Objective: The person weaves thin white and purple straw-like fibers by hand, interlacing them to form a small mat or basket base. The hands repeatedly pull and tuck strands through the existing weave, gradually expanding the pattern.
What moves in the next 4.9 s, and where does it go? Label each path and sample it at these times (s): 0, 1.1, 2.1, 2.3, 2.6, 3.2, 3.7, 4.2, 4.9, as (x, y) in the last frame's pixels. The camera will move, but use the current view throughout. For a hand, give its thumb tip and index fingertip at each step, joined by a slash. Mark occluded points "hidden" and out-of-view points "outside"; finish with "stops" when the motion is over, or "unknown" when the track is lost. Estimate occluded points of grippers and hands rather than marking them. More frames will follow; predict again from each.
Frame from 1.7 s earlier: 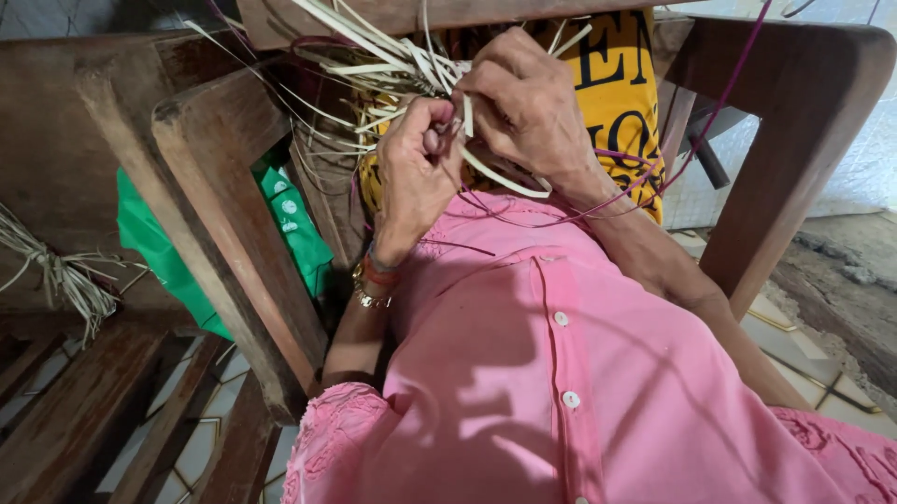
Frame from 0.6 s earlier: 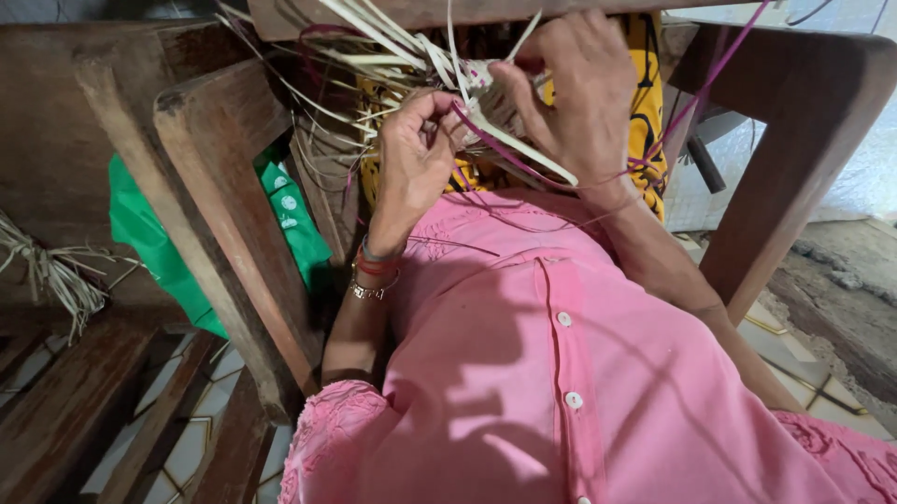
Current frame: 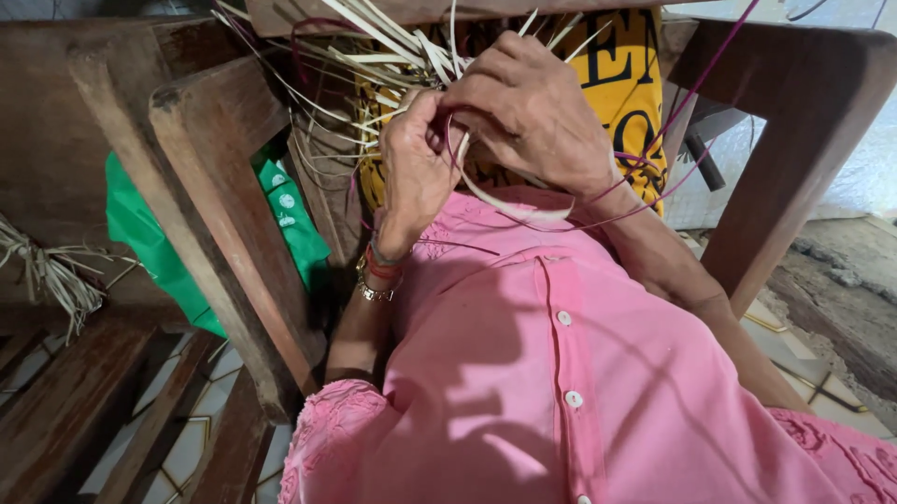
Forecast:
white and purple straw weaving: (460, 87) (465, 89) (463, 85) (472, 88) (462, 84) (470, 89) (469, 84) (486, 94) (465, 80)
left hand: (466, 112)/(464, 112) (460, 115)/(465, 105) (461, 104)/(469, 106) (444, 96)/(454, 98) (445, 95)/(452, 99) (457, 102)/(468, 101) (457, 104)/(464, 92) (460, 101)/(459, 100) (463, 88)/(460, 77)
right hand: (447, 112)/(448, 97) (469, 82)/(476, 77) (465, 117)/(473, 119) (517, 82)/(500, 67) (475, 81)/(474, 93) (473, 89)/(493, 90) (469, 89)/(486, 91) (865, 138)/(746, 155) (486, 76)/(470, 63)

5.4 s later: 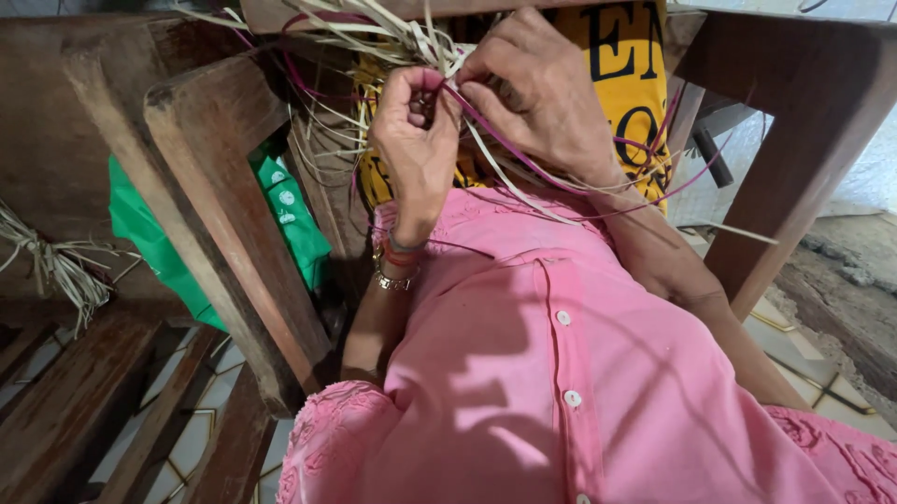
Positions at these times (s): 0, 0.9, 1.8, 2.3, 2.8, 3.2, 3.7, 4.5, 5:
left hand: (448, 90)/(441, 82) (446, 102)/(442, 104) (459, 129)/(461, 119) (464, 115)/(450, 125) (455, 115)/(451, 128) (455, 121)/(462, 117) (462, 117)/(457, 123) (455, 116)/(454, 121) (455, 117)/(452, 133)
right hand: (457, 80)/(469, 81) (445, 107)/(456, 98) (459, 86)/(461, 82) (487, 75)/(501, 90) (469, 92)/(473, 93) (453, 94)/(455, 72) (459, 85)/(463, 81) (456, 84)/(460, 98) (458, 102)/(463, 107)

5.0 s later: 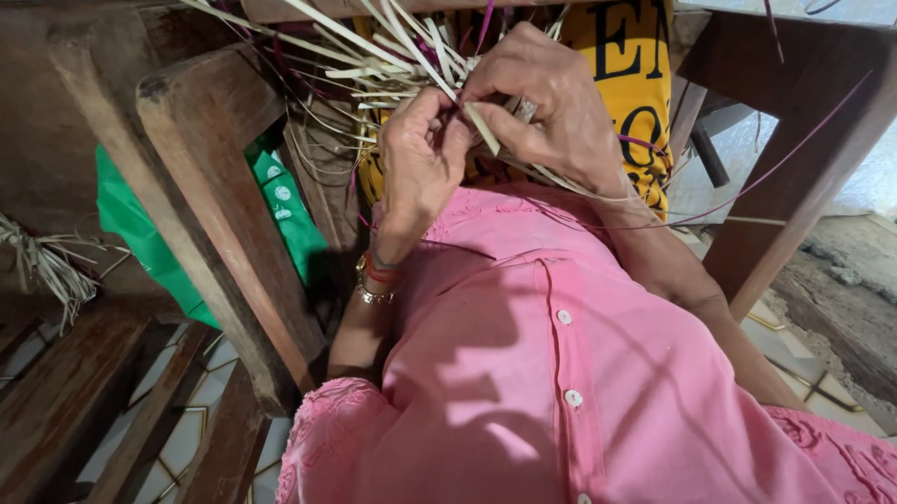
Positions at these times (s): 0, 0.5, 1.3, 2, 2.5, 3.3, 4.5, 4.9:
white and purple straw weaving: (464, 91) (467, 97) (455, 89) (467, 93) (496, 87) (457, 83) (450, 83) (449, 93)
left hand: (458, 115)/(456, 131) (466, 106)/(471, 113) (466, 116)/(458, 114) (459, 97)/(464, 115) (488, 87)/(476, 90) (458, 94)/(458, 81) (436, 108)/(432, 80) (447, 112)/(433, 96)
right hand: (466, 101)/(469, 105) (474, 113)/(474, 114) (459, 77)/(462, 83) (472, 103)/(485, 100) (583, 171)/(568, 179) (469, 81)/(451, 66) (447, 104)/(454, 89) (449, 107)/(446, 94)

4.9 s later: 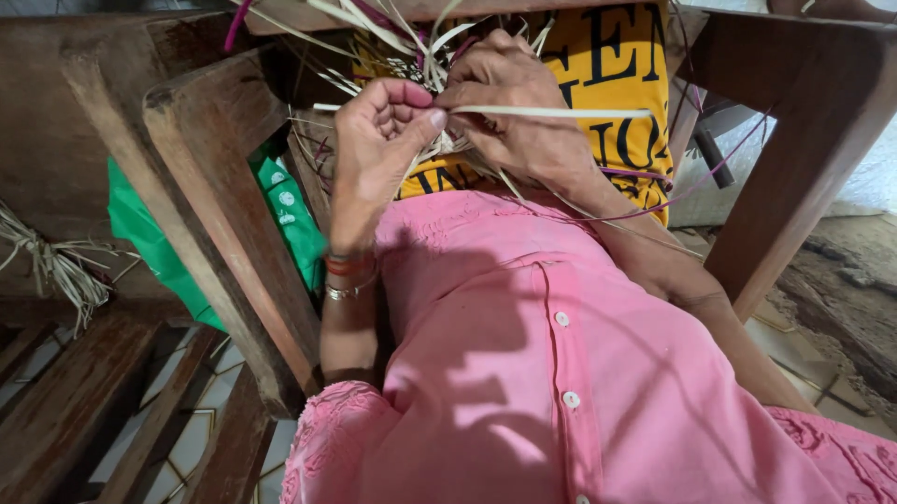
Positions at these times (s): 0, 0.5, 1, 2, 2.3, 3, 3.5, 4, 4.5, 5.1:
white and purple straw weaving: (443, 101) (445, 97) (463, 95) (471, 99) (461, 97) (465, 98) (462, 98) (463, 100) (477, 101) (494, 103)
left hand: (442, 119)/(427, 103) (445, 136)/(446, 121) (458, 117)/(458, 119) (460, 113)/(458, 119) (456, 113)/(456, 111) (457, 95)/(445, 115) (446, 101)/(435, 119) (467, 111)/(460, 115) (465, 102)/(464, 122) (472, 95)/(462, 113)
right hand: (443, 114)/(440, 102) (435, 125)/(438, 110) (471, 80)/(471, 79) (484, 57)/(515, 64) (457, 84)/(466, 64) (465, 108)/(471, 103) (457, 111)/(462, 85) (461, 85)/(477, 81) (493, 100)/(488, 106) (518, 158)/(538, 192)

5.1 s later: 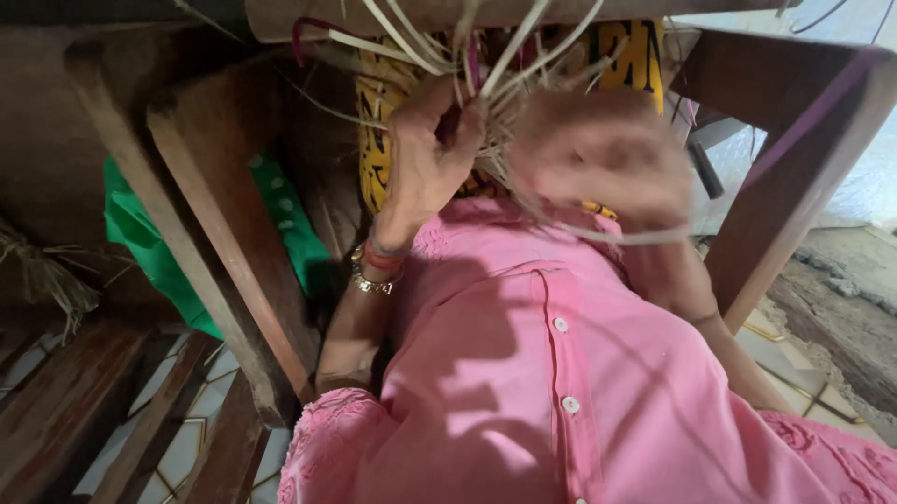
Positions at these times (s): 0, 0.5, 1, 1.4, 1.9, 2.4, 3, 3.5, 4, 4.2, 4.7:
white and purple straw weaving: (493, 112) (509, 122) (500, 118) (466, 114) (447, 121) (442, 119) (463, 118) (457, 134) (438, 126) (442, 123) (453, 124)
left hand: (472, 104)/(463, 121) (468, 124)/(475, 114) (454, 137)/(463, 128) (452, 128)/(454, 143) (442, 134)/(436, 120) (440, 148)/(428, 121) (432, 152)/(446, 135) (443, 175)/(453, 159) (441, 165)/(448, 157) (447, 152)/(447, 141) (447, 138)/(452, 153)

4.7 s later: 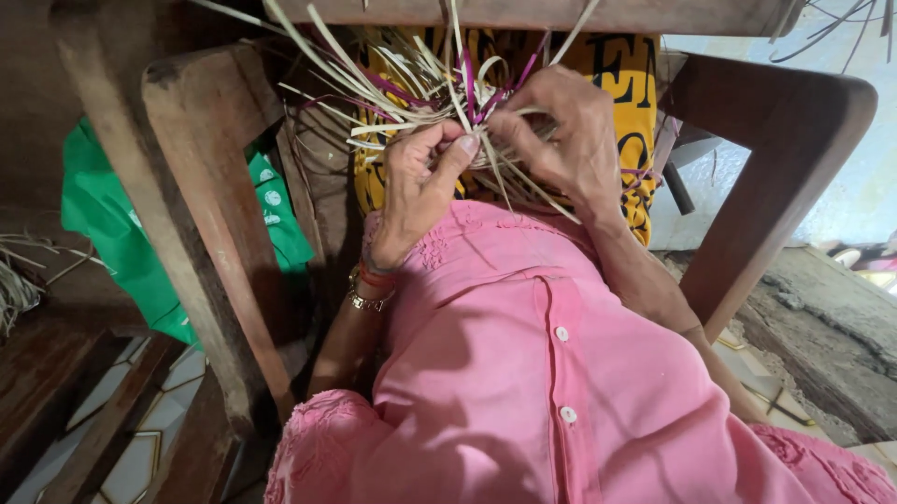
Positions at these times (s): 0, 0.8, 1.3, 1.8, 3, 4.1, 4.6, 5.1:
white and purple straw weaving: (479, 126) (462, 115) (459, 117) (466, 121) (475, 130) (481, 129) (493, 131) (494, 131)
left hand: (472, 140)/(474, 155) (457, 136)/(458, 126) (446, 136)/(456, 127) (460, 131)/(459, 139) (472, 140)/(477, 138) (470, 140)/(455, 160) (484, 140)/(477, 159) (488, 144)/(485, 137)
right hand: (492, 116)/(506, 118) (469, 123)/(464, 111) (451, 123)/(478, 117) (500, 135)/(488, 130) (488, 153)/(491, 142) (505, 117)/(501, 115) (509, 122)/(524, 114) (512, 118)/(518, 114)

